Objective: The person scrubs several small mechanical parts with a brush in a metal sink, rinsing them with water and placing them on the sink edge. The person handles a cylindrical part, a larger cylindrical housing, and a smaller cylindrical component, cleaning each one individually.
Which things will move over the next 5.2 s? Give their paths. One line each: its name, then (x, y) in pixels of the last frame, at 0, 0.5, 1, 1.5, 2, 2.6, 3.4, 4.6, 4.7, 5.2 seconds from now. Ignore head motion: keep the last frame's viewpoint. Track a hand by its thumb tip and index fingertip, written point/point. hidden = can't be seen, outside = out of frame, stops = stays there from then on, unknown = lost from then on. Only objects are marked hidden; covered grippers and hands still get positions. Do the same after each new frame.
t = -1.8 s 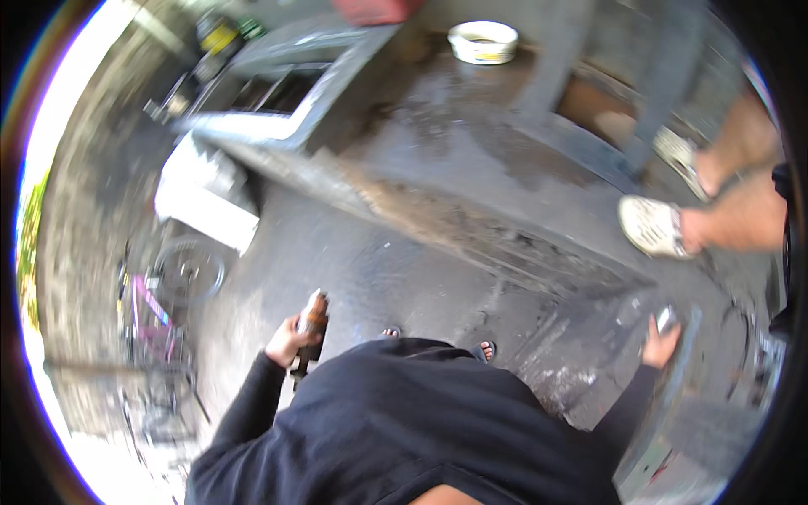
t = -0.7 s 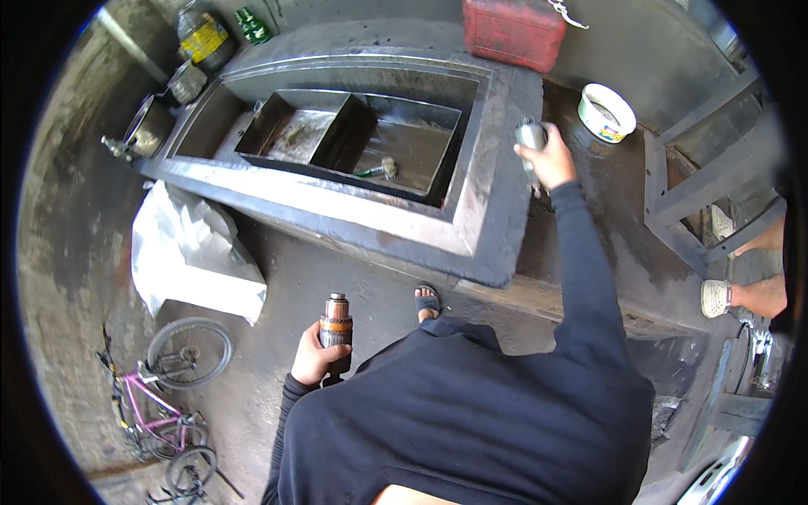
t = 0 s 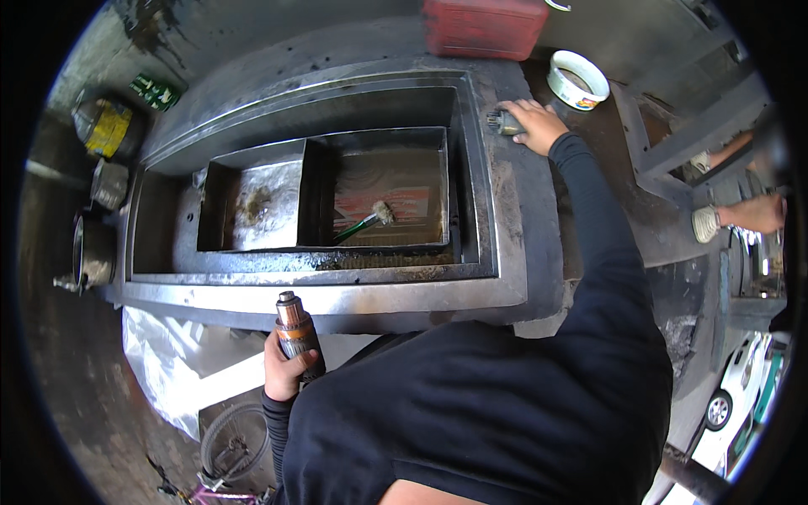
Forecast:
starter motor armature with copper end and orange band: (298, 338) (303, 291) (299, 279) (254, 278) (250, 193) (324, 178) (327, 184) (353, 207) (354, 206) (344, 200)
small silver cylindrical solenoid: (508, 122) (517, 125) (523, 127) stops
green-handled cleaning brush: (365, 222) (365, 222) (365, 222) (365, 222) (365, 222) (365, 222) (375, 212) (354, 178) (342, 195) (346, 194)
left hand: (312, 355)/(303, 327) (309, 314)/(310, 282) (299, 286)/(310, 267) (242, 261)/(263, 255) (237, 170)/(255, 170) (328, 160)/(334, 161) (314, 155)/(335, 160) (341, 175)/(365, 187) (342, 175)/(366, 188) (337, 169)/(358, 179)
right hand: (520, 141)/(502, 106) (522, 145)/(512, 101) (438, 198)/(437, 173) (371, 214)/(365, 202) (328, 144)/(323, 142) (368, 190)/(366, 178) (383, 220)/(376, 204) (346, 192)/(346, 189) (342, 202)/(342, 199) (346, 201)/(343, 195)

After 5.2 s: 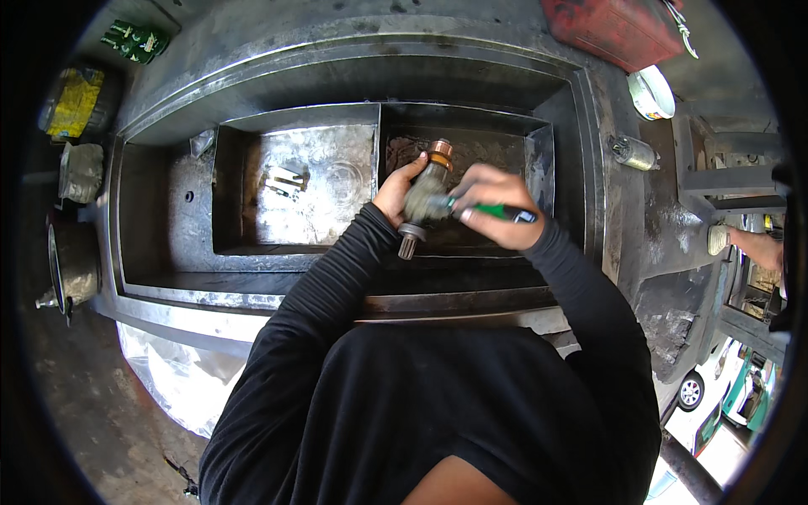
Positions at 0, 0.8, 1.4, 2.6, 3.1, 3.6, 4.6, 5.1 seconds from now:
starter motor armature with copper end and orange band: (428, 191) (432, 191) (430, 187) (433, 186) (426, 176) (421, 171) (430, 173) (429, 170)
green-handled cleaning brush: (475, 208) (497, 183) (487, 156) (481, 168) (486, 199) (465, 225) (503, 221) (477, 236)
left hand: (421, 151)/(446, 166) (423, 157)/(444, 169) (422, 149)/(447, 164) (425, 150)/(448, 162) (419, 145)/(435, 153) (429, 141)/(424, 147) (439, 146)/(428, 150) (428, 141)/(427, 148)
right hand: (467, 212)/(464, 204) (492, 188)/(491, 182) (482, 158)/(480, 153) (479, 180)/(475, 172) (486, 204)/(484, 194) (472, 231)/(461, 225) (508, 231)/(503, 225) (489, 239)/(481, 231)

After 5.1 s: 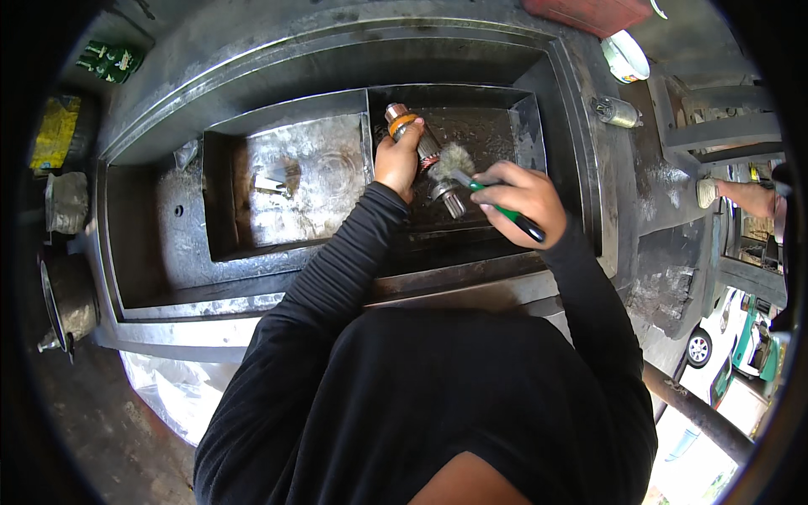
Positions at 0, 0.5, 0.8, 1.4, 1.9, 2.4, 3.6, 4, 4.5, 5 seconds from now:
starter motor armature with copper end and orange band: (422, 149) (425, 144) (426, 155) (418, 157) (425, 160) (417, 157) (428, 156) stops
green-handled cleaning brush: (486, 194) (495, 196) (514, 188) (487, 219) (484, 218) (479, 212) (481, 210) (478, 214) (483, 215) (471, 214)
left hand: (418, 120)/(417, 129) (419, 115)/(428, 117) (428, 115)/(431, 120) (422, 119)/(419, 124) (421, 124)/(420, 124) (408, 122)/(410, 119) (422, 125)/(425, 124) (422, 127)/(426, 125) (419, 126)/(429, 127) (424, 127)/(432, 131)
right hand: (493, 204)/(484, 197) (483, 203)/(479, 198) (510, 193)/(509, 184) (487, 225)/(481, 218) (482, 224)/(474, 216) (472, 222)/(464, 211) (470, 212)/(468, 205) (464, 218)/(462, 208) (470, 214)/(469, 206) (459, 216)/(457, 209)

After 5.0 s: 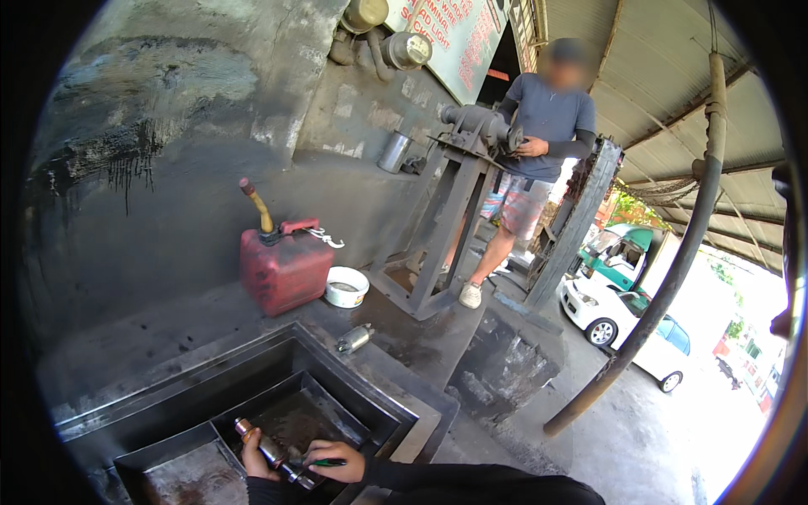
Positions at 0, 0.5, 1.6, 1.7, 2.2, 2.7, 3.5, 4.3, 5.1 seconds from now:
green-handled cleaning brush: (318, 462) (323, 461) (325, 441) (322, 447) (323, 442) (320, 436) (326, 428) (325, 436) (323, 447)
left hand: (254, 429)/(261, 429) (252, 429)/(259, 430) (258, 425)/(255, 425) (256, 425)/(256, 426) (264, 425)/(244, 427) (270, 423)/(246, 416) (285, 428)/(257, 415) stops
right hand: (313, 467)/(308, 465) (315, 466)/(310, 462) (322, 449)/(320, 443) (322, 454)/(319, 447) (322, 449)/(317, 444) (315, 446)/(311, 440) (320, 441)/(315, 434) (319, 446)/(319, 442) (320, 455)/(319, 449)

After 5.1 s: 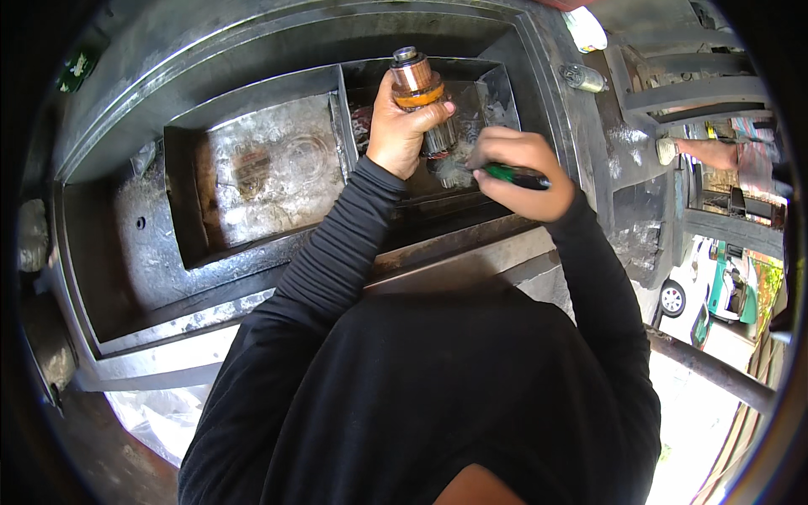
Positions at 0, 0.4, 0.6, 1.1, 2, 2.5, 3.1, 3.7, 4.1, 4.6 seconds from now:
starter motor armature with copper end and orange band: (428, 117) (421, 117) (410, 111) (406, 105) (403, 107) (391, 111) (376, 103) stops
green-handled cleaning brush: (496, 172) (494, 151) (474, 155) (475, 150) (473, 161) (467, 202) (466, 181) (476, 134) (460, 171) (502, 165)
left hand: (453, 112)/(423, 77) (437, 96)/(413, 69) (419, 85)/(394, 67) (427, 84)/(389, 70) (410, 79)/(382, 72) (388, 76)/(372, 73) (371, 71)/(356, 72) (341, 64)/(352, 67) (347, 72)/(351, 71) (366, 66)/(353, 69)
right hand: (483, 179)/(488, 171) (482, 162)/(482, 150) (465, 161)/(469, 149) (458, 152)/(464, 141) (467, 162)/(476, 155) (463, 198)/(462, 196) (452, 183)/(456, 171) (459, 138)/(466, 136) (450, 171)/(461, 160) (472, 157)/(487, 152)

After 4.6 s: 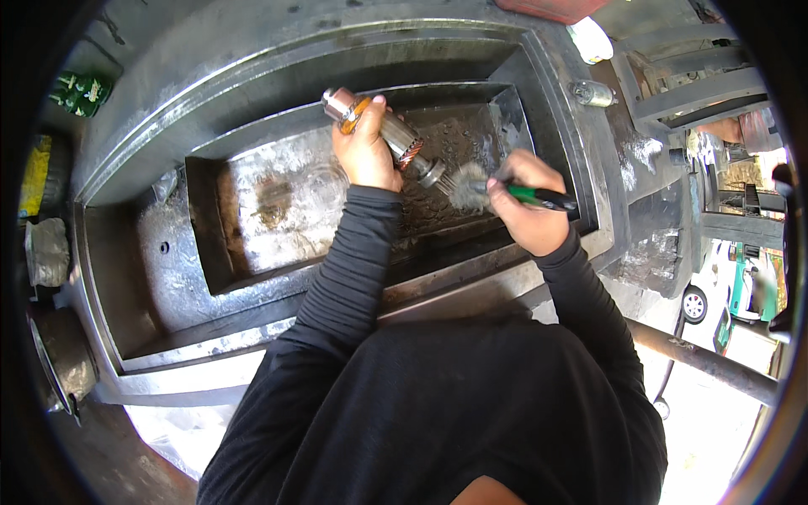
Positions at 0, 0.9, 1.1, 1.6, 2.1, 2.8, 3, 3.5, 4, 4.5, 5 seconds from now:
starter motor armature with copper end and orange band: (389, 134) (383, 134) (380, 133) (388, 135) (411, 125) (457, 156) (447, 151) (450, 149) (464, 153) stops
green-handled cleaning brush: (515, 193) (471, 183) (488, 168) (491, 193) (486, 171) (567, 102) (552, 137) (566, 114) (589, 101) stops
left hand: (380, 100)/(368, 102) (363, 100)/(359, 103) (346, 103)/(357, 104) (371, 98)/(366, 99) (443, 128)/(411, 97) (479, 169)/(456, 124) (477, 166)/(452, 121) (474, 163)/(450, 120) (484, 169)/(465, 125) stops
right hand: (486, 186)/(500, 181) (460, 191)/(466, 181) (474, 173)/(481, 169) (473, 191)/(485, 187) (472, 179)/(477, 175) (541, 101)/(545, 103) (534, 124)/(539, 117) (537, 113)/(541, 106) (548, 108)/(552, 99) stops

